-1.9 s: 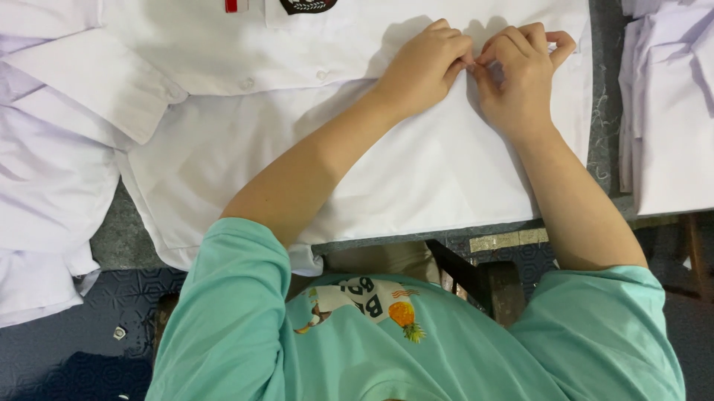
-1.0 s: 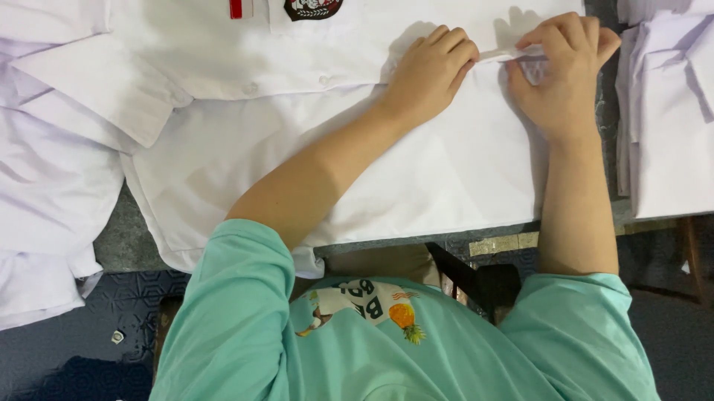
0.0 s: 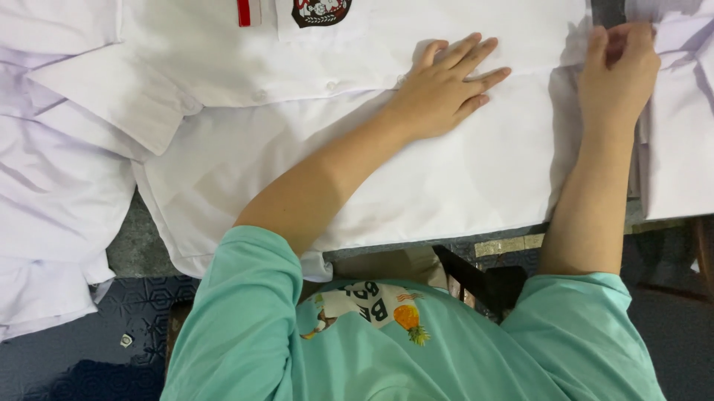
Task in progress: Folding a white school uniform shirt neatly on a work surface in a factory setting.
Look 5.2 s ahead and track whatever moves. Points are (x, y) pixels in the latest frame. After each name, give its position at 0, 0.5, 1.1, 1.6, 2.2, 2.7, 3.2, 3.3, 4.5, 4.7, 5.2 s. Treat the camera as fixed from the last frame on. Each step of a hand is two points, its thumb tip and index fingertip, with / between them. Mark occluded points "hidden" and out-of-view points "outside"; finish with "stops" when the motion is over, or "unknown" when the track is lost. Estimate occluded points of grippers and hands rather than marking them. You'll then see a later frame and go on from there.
white school uniform shirt with badge and flag patch: (368, 100) (369, 92) (365, 90) (364, 90) (362, 91) (363, 88) (360, 84) (359, 84) (342, 108) (339, 132) (313, 171)
left hand: (488, 97)/(509, 71) (492, 104)/(512, 74) (491, 106)/(511, 70) (489, 107)/(509, 71) outside outside (200, 103)/(164, 53) (187, 114)/(150, 61) (161, 233)/(165, 205) (111, 234)/(109, 201) (75, 229)/(58, 266)
right hand: (600, 38)/(603, 42) (594, 54)/(591, 31) outside outside outside outside outside outside (577, 122)/(598, 138) (611, 150)/(620, 155) (484, 142)/(496, 121)

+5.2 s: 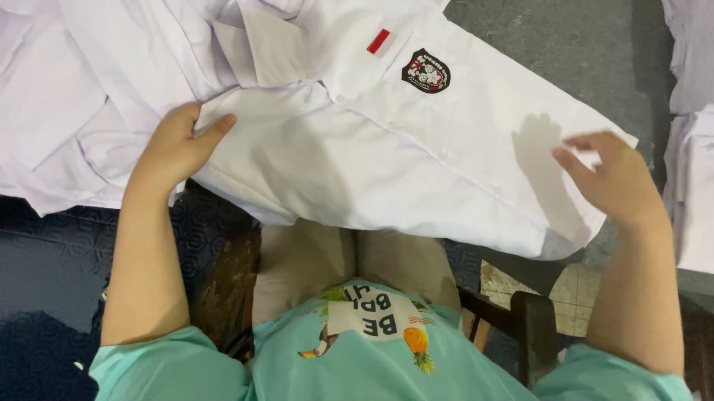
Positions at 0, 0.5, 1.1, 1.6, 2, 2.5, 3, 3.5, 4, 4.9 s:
white school uniform shirt with badge and flag patch: (413, 139) (418, 150) (441, 151) (432, 150) (430, 153) (400, 176) (413, 167) (435, 150) stops
left hand: (232, 116)/(205, 139) (256, 92)/(257, 100) (346, 35)/(344, 15) (339, 176)/(313, 204) (284, 143)/(293, 154) (261, 153)/(245, 165) (274, 38)/(266, 39) (304, 10)/(296, 12) (335, 3)/outside (374, 7)/(345, 5)
right hand: (556, 152)/(564, 144) (584, 136)/(600, 152) (576, 220)/(572, 232) (534, 145)/(537, 167) (569, 150)/(559, 157) (568, 168)/(566, 186) (583, 102)/(600, 120) (635, 115)/(634, 120) (660, 56)/(656, 52) (627, 91)/(651, 127)

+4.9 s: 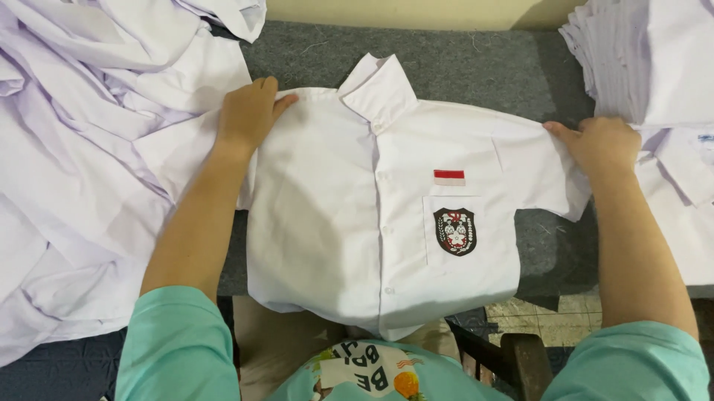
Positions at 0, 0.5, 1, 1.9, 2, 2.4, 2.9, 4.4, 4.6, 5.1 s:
left hand: (295, 96)/(269, 99) (351, 83)/(336, 97) (358, 72)/(354, 69) (342, 61)/(343, 60) (353, 72)/(352, 66) (350, 69)/(352, 68) (330, 58)/(335, 59) (364, 79)/(356, 68) (365, 82)/(361, 65) (368, 89)/(373, 79)
right hand: (546, 121)/(579, 147) (435, 98)/(445, 96) (389, 64)/(404, 74) (395, 56)/(405, 69) (396, 54)/(404, 68) (393, 57)/(400, 69) (394, 58)/(403, 73) (407, 69)/(402, 71) (449, 39)/(440, 44) (395, 44)/(394, 44)

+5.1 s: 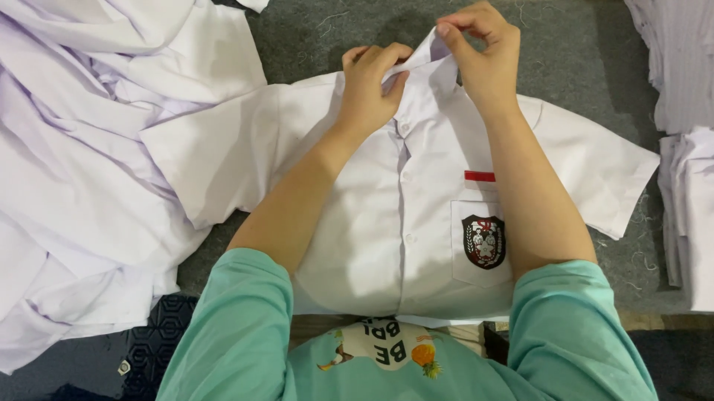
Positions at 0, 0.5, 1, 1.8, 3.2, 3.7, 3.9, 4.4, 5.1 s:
left hand: (402, 75)/(409, 65) (397, 58)/(397, 57) (385, 69)/(387, 51) (380, 49)/(372, 70) (378, 72)/(380, 67) (392, 86)/(375, 68) (394, 86)/(379, 69) (387, 75)/(381, 67) (372, 62)/(371, 70)
right hand: (441, 23)/(440, 24) (509, 2)/(524, 30) (439, 50)/(450, 37) (366, 105)/(377, 67) (433, 69)/(432, 72) (426, 68)/(422, 60) (423, 93)/(427, 82) (433, 82)/(430, 81) (415, 101)/(407, 111)

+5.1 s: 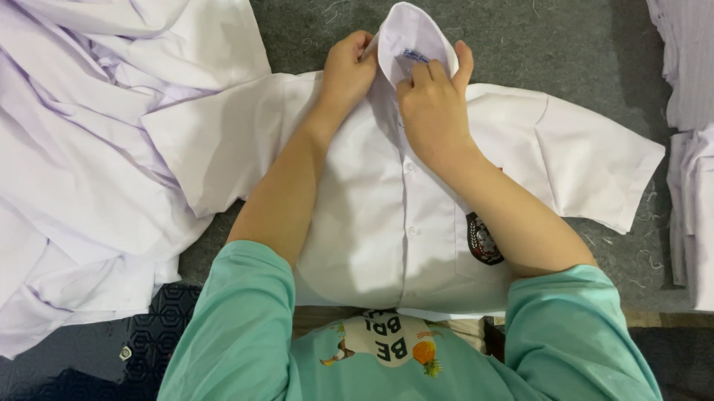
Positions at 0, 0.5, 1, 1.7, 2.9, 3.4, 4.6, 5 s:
left hand: (379, 49)/(378, 57) (376, 34)/(386, 41) (382, 53)/(393, 37) (400, 46)/(396, 49) (393, 53)/(396, 35) (391, 56)/(398, 39) (391, 72)/(398, 39) (375, 61)/(389, 65)
right hand: (423, 90)/(414, 100) (384, 116)/(389, 113) (394, 85)/(403, 85) (428, 28)/(461, 61) (419, 84)/(430, 59) (428, 62)/(430, 59) (434, 61)/(427, 60) (435, 60)/(428, 61)

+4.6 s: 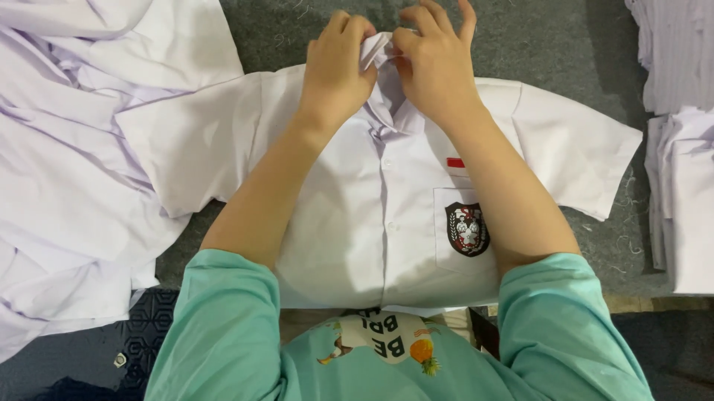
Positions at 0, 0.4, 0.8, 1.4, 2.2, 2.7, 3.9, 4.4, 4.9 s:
left hand: (366, 68)/(370, 33) (350, 57)/(364, 61) (364, 46)/(362, 57) (363, 50)/(366, 54) (359, 38)/(333, 62) (363, 36)/(369, 45) (358, 17)/(318, 49) (359, 27)/(321, 55) (360, 28)/(321, 50)
right hand: (409, 55)/(401, 55) (410, 54)/(403, 55) (414, 48)/(406, 49) (415, 52)/(415, 39) (389, 105)/(375, 105) (389, 114)/(377, 118) (423, 67)/(442, 76) (423, 88)/(427, 97) (423, 43)/(424, 56)

